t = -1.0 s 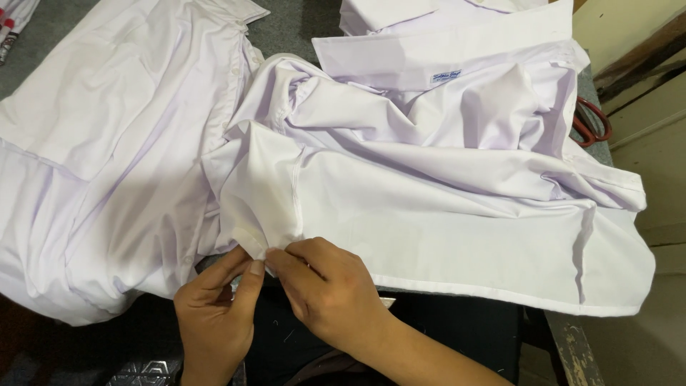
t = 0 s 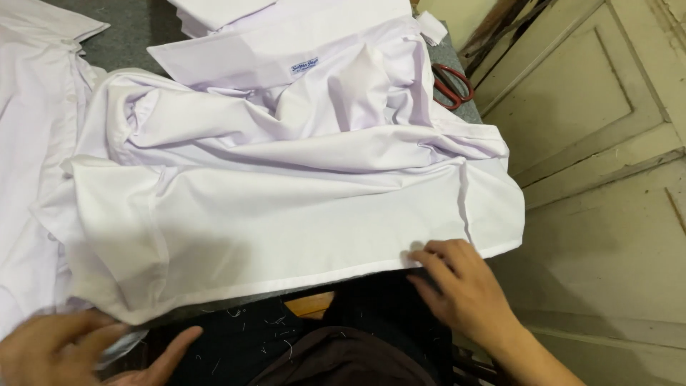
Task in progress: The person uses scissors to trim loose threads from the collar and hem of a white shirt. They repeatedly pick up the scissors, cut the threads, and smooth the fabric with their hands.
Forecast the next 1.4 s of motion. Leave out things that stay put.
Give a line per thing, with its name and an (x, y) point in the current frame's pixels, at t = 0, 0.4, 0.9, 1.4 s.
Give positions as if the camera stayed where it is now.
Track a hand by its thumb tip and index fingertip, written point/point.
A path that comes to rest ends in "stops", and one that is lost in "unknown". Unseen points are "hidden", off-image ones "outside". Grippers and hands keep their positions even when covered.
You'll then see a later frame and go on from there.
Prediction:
white shirt with blue collar label: (305, 161) (310, 166) (313, 168) (314, 183)
left hand: (158, 341)/(125, 322) (182, 318)/(168, 294) (169, 299)/(178, 303) (200, 351)/(180, 364)
right hand: (411, 275)/(413, 254) (442, 258)/(430, 247) (432, 261)/(418, 253) (429, 310)/(418, 308)

